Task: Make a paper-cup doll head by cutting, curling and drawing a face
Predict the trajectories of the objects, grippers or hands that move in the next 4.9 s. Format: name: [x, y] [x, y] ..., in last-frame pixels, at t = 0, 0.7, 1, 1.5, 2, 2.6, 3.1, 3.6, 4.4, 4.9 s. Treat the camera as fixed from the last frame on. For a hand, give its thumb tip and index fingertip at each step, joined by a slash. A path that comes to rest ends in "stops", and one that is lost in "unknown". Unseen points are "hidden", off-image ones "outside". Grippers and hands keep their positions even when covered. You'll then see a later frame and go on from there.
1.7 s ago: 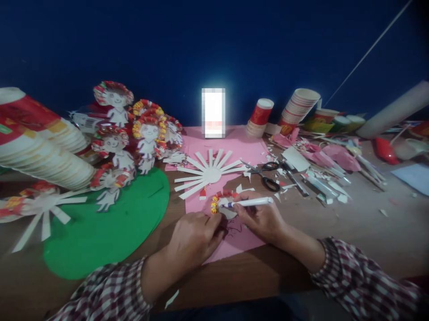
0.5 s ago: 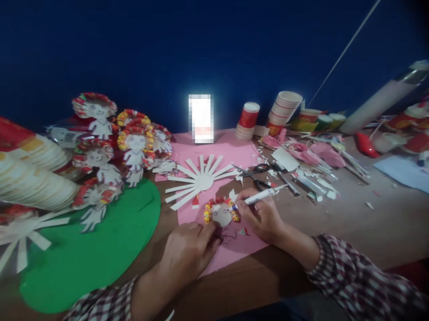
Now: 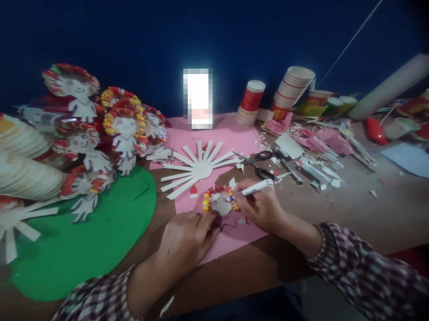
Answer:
white marker pen with blue tip: [252, 189] [251, 190] [254, 189] [259, 186] [258, 189] [263, 194] [260, 191] [264, 197] stops
left hand: [216, 227]/[215, 217] [215, 228]/[215, 218] [216, 228]/[213, 220] [216, 231]/[217, 219] [217, 242]/[223, 236] [210, 222]/[210, 201] [212, 224]/[213, 205] unknown
right hand: [236, 194]/[236, 199] [234, 195]/[235, 198] [239, 193]/[238, 195] [242, 190]/[243, 194] [238, 197]/[239, 198] [242, 193]/[237, 187] [240, 195]/[237, 193] [245, 192]/[238, 185] stops

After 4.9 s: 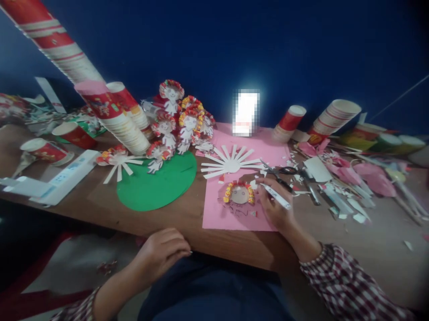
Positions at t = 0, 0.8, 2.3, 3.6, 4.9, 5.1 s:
white marker pen with blue tip: [275, 195] [278, 194] [281, 196] [267, 203] [260, 199] [260, 199]
left hand: [187, 246]/[189, 251] [230, 167]/[232, 169] [234, 212]/[238, 212] [234, 218]/[235, 212] stops
right hand: [261, 187]/[257, 182] [269, 184]/[268, 173] [264, 191]/[259, 188] [253, 199]/[251, 198] [249, 198]/[247, 196] [249, 198]/[247, 196]

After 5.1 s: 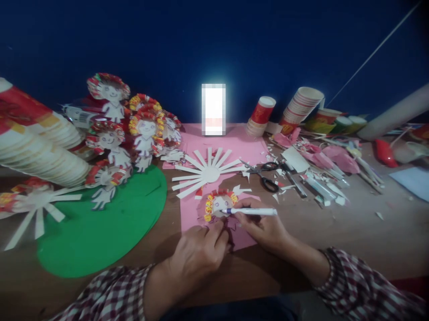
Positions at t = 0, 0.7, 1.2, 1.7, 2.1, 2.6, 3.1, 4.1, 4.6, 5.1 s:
white marker pen with blue tip: [249, 211] [249, 211] [249, 211] [248, 211] [248, 211] [249, 211] [250, 211] [254, 207] [261, 203] [251, 213]
right hand: [237, 214]/[234, 211] [237, 214]/[234, 210] [236, 213]/[233, 210] [237, 213]/[233, 211] [238, 213]/[234, 211] [238, 213]/[234, 211] [238, 213]/[235, 213] [241, 210]/[240, 211] [247, 203]/[245, 203] [240, 213]/[237, 212]

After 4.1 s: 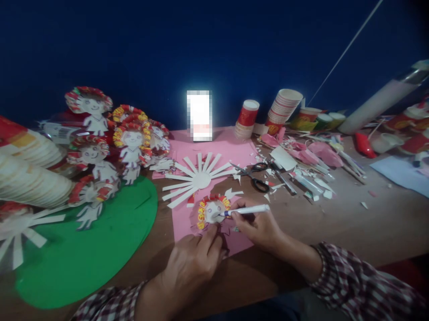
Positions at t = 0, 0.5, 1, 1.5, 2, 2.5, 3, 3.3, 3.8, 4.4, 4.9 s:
right hand: [233, 214]/[232, 216] [238, 207]/[237, 207] [231, 218]/[229, 217] [230, 218]/[225, 215] [230, 218]/[226, 217] [233, 212]/[233, 211] [233, 213]/[232, 213] [233, 213]/[231, 213] [232, 216]/[229, 215] stops

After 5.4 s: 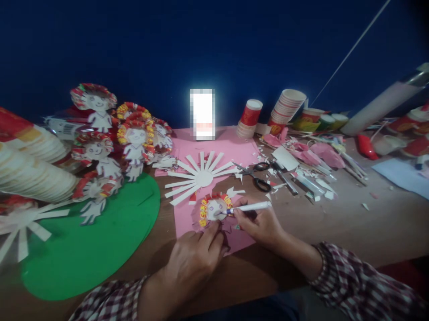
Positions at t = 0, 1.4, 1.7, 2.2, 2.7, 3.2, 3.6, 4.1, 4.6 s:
white marker pen with blue tip: [248, 208] [251, 207] [249, 207] [248, 207] [251, 206] [252, 207] [252, 209] [243, 215] [242, 215]
left hand: [221, 244]/[220, 238] [219, 237]/[218, 234] [221, 239]/[221, 231] [220, 238]/[219, 231] [219, 238]/[218, 230] [219, 237]/[217, 233] [232, 262]/[228, 258] stops
right hand: [235, 211]/[235, 215] [237, 207]/[235, 206] [235, 210]/[233, 210] [235, 210]/[232, 211] [236, 208]/[234, 209] [237, 208]/[235, 208] [238, 208]/[234, 206] [232, 216]/[227, 213] [231, 217]/[226, 213]

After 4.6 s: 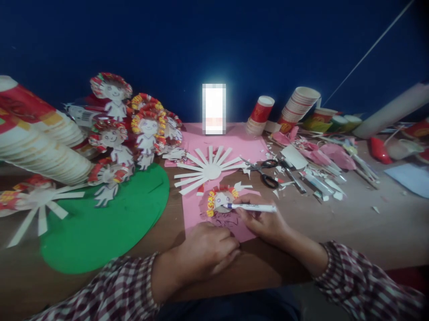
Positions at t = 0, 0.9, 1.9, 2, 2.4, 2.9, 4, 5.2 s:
white marker pen with blue tip: [250, 207] [250, 206] [265, 197] [266, 193] [270, 191] [248, 191] [240, 194] [243, 191]
left hand: [238, 253]/[233, 250] [238, 252]/[233, 249] [236, 247]/[236, 243] [235, 245]/[237, 239] [228, 240]/[226, 234] [230, 237]/[229, 233] stops
right hand: [239, 208]/[234, 205] [239, 208]/[235, 206] [248, 198]/[246, 193] [250, 196]/[248, 190] [250, 192]/[248, 191] [235, 193]/[235, 193] [230, 197]/[229, 195] [232, 195]/[230, 193]

